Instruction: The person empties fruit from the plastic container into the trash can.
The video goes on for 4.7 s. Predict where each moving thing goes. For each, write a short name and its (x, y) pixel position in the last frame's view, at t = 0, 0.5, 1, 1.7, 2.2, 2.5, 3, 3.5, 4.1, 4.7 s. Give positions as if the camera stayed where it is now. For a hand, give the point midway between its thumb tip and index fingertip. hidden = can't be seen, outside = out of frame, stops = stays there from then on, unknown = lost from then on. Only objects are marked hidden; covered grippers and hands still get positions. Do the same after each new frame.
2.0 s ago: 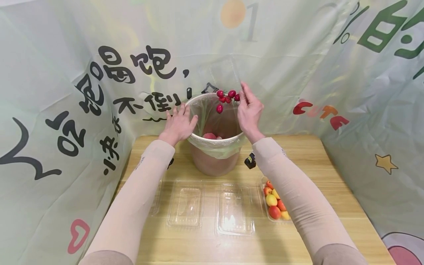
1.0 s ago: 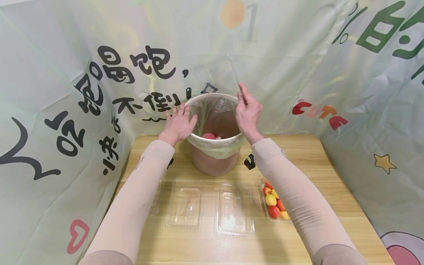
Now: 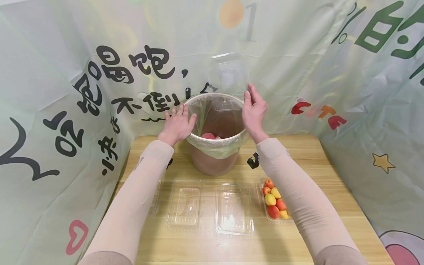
small clear plastic container: (232, 79) (247, 82) (263, 87) (271, 98) (271, 108) (271, 115) (269, 125) (265, 136) (261, 145) (257, 151)
right hand: (251, 86) (266, 86) (283, 89) (291, 105) (289, 118) (288, 123) (286, 131) (284, 139) (281, 145) (278, 149)

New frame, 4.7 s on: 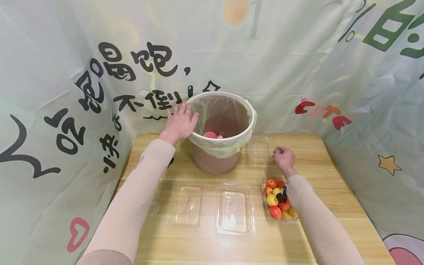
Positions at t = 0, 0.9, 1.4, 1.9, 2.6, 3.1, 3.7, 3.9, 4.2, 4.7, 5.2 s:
large clear plastic container: (280, 200) (280, 200) (280, 200) (280, 200) (280, 200) (280, 200) (280, 200) (280, 200) (281, 201) (284, 192) (289, 156)
pile of yellow and red fruit: (279, 200) (279, 200) (279, 200) (279, 200) (279, 200) (279, 200) (279, 200) (279, 200) (281, 201) (284, 192) (289, 157)
right hand: (281, 149) (280, 153) (279, 155) (279, 156) (285, 158) (296, 168) (298, 186) (298, 189) (297, 190) (302, 183) (308, 147)

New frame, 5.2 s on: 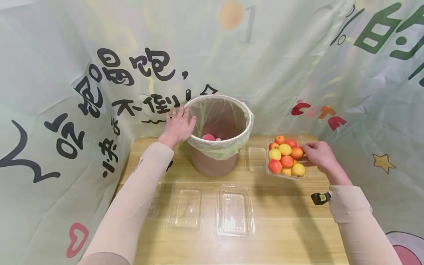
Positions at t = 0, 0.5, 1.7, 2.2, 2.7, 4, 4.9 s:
large clear plastic container: (286, 156) (282, 132) (249, 99) (237, 97) (230, 95) (228, 91) (228, 90)
pile of yellow and red fruit: (286, 157) (279, 133) (246, 101) (235, 99) (228, 99) (227, 91) (221, 109)
right hand: (305, 148) (300, 123) (268, 91) (258, 86) (253, 84) (249, 79) (249, 79)

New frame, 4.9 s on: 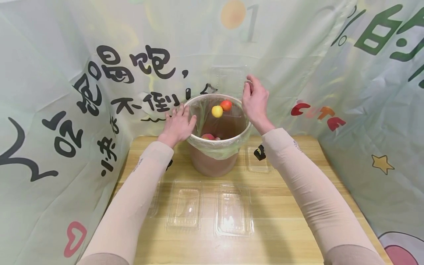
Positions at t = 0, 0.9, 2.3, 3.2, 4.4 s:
large clear plastic container: (229, 89) (229, 87) (237, 85) (272, 101) (275, 153)
right hand: (250, 78) (251, 75) (259, 76) (298, 82) (293, 142)

